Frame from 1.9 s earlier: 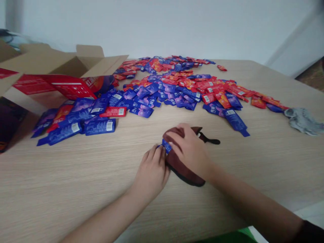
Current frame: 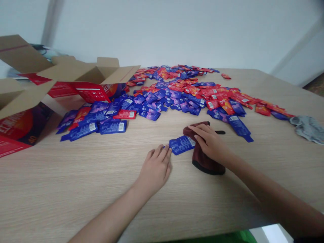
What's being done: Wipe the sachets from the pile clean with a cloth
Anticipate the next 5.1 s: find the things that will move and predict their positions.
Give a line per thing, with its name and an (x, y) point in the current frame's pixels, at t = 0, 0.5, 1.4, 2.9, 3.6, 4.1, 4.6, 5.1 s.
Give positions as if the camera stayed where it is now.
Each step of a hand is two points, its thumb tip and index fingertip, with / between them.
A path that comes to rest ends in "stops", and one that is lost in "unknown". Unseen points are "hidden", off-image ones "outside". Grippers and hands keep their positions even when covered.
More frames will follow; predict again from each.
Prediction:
brown cloth with black trim: (205, 154) (192, 156) (202, 162) (190, 162) (186, 162) (205, 157) (195, 163) (195, 162)
blue-purple sachet: (181, 144) (177, 147) (181, 146) (174, 147) (172, 150) (182, 142) (178, 146) (179, 145)
right hand: (195, 137)/(185, 128) (184, 147)/(176, 139) (192, 144)/(186, 136) (180, 147)/(173, 140) (176, 146)/(169, 139) (197, 136)/(191, 131) (187, 146)/(179, 139) (189, 142)/(181, 135)

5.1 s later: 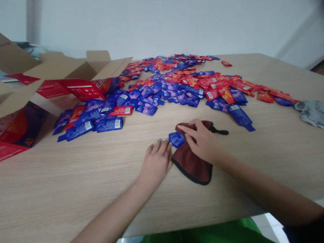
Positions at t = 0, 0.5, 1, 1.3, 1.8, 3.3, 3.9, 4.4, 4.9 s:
brown cloth with black trim: (194, 155) (207, 155) (193, 158) (208, 157) (210, 158) (199, 150) (204, 153) (188, 154) (194, 150)
blue-purple sachet: (177, 139) (181, 136) (175, 140) (180, 136) (180, 135) (179, 137) (183, 138) (172, 143) (177, 139)
left hand: (168, 158)/(172, 145) (170, 156)/(172, 145) (169, 157)/(171, 146) (169, 156)/(171, 145) (166, 158)/(170, 145) (177, 142)/(169, 136) (172, 146)/(180, 143) (171, 162)/(171, 142) (175, 160)/(172, 141)
right hand: (187, 136)/(179, 128) (197, 134)/(189, 129) (184, 141)/(175, 134) (197, 136)/(188, 130) (200, 137)/(192, 136) (194, 131)/(186, 125) (199, 134)/(190, 128) (179, 141)/(172, 133) (187, 133)/(178, 126)

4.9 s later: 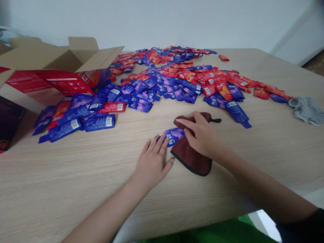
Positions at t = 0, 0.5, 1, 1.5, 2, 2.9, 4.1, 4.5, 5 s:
brown cloth with black trim: (192, 148) (206, 152) (192, 157) (190, 160) (203, 155) (185, 157) (205, 153) (184, 156) (184, 154)
blue-purple sachet: (174, 137) (178, 137) (173, 139) (171, 141) (179, 137) (168, 143) (179, 135) (171, 143) (170, 140)
right hand: (185, 131)/(176, 124) (195, 134)/(186, 128) (180, 142)/(171, 133) (181, 142)/(172, 133) (194, 135)/(184, 129) (175, 140)/(167, 132) (198, 132)/(190, 123) (175, 140)/(167, 132) (178, 136)/(169, 128)

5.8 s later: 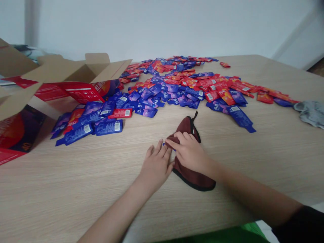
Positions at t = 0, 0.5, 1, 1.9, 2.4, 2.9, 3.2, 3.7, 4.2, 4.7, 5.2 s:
brown cloth with black trim: (190, 161) (210, 163) (214, 165) (213, 156) (203, 154) (193, 162) (211, 154) (206, 163) (196, 159) (196, 156) (219, 152)
blue-purple sachet: (165, 144) (181, 141) (182, 141) (184, 140) (180, 141) (176, 146) (184, 139) (174, 138) (97, 130) (102, 128) (114, 129)
right hand: (179, 149)/(167, 140) (198, 146)/(186, 138) (204, 144)/(191, 140) (204, 132)/(194, 127) (192, 138)/(185, 130) (185, 144)/(174, 137) (201, 134)/(192, 129) (197, 143)/(186, 138) (189, 139)/(178, 133) (189, 138)/(179, 134) (213, 134)/(203, 128)

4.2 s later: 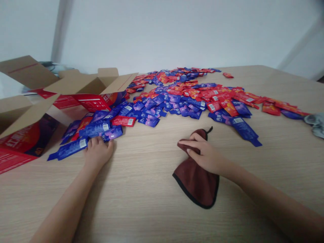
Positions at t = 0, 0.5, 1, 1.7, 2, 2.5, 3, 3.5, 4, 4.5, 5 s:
brown cloth with black trim: (196, 172) (197, 169) (222, 165) (224, 169) (225, 170) (220, 165) (191, 172) (192, 173) (207, 172) (210, 176) (199, 184)
blue-purple sachet: (103, 138) (107, 135) (119, 137) stops
blue-purple sachet: hidden (186, 110) (187, 104) (200, 148) (192, 150) (181, 156) (173, 160) (174, 160) (178, 159) (179, 159) (175, 161)
left hand: (113, 141)/(102, 138) (122, 136)/(118, 128) (186, 114)/(188, 108) (189, 149)/(194, 137) (184, 153)/(187, 143) (173, 178)/(170, 158) (173, 179)/(170, 159) (173, 181)/(170, 160) (176, 179)/(171, 159) (175, 179)/(171, 159) (171, 177)/(171, 159)
right hand: (190, 150)/(179, 144) (190, 149)/(181, 144) (215, 145)/(205, 139) (215, 147)/(204, 142) (215, 148)/(204, 142) (214, 142)/(206, 134) (182, 159)/(174, 151) (185, 155)/(175, 150) (198, 152)/(190, 149) (198, 159)/(189, 157) (190, 165)/(181, 165)

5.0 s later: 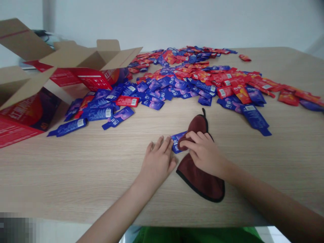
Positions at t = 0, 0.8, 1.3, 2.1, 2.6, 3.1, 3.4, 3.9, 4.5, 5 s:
brown cloth with black trim: (200, 165) (217, 157) (222, 154) (188, 148) (202, 150) (213, 148) (196, 152) (211, 149) (213, 148) (215, 147)
blue-purple sachet: (179, 142) (186, 134) (181, 126) (173, 139) (183, 136) (186, 136) (178, 138) (185, 136) (185, 134) (184, 134)
left hand: (173, 157)/(173, 142) (185, 150)/(177, 140) (173, 129)/(172, 132) (172, 158)/(174, 142) (174, 158)/(176, 142) (173, 156)/(176, 141) (172, 156)/(175, 143) (173, 155)/(176, 143) (172, 155)/(176, 142) (174, 141)/(173, 143)
right hand: (192, 148)/(183, 148) (210, 139)/(199, 135) (219, 134)/(212, 129) (176, 136)/(172, 134) (188, 131)/(182, 129) (200, 131)/(191, 128) (185, 140)/(175, 139) (197, 133)/(189, 132) (198, 134)/(191, 135) (203, 131)/(197, 130)

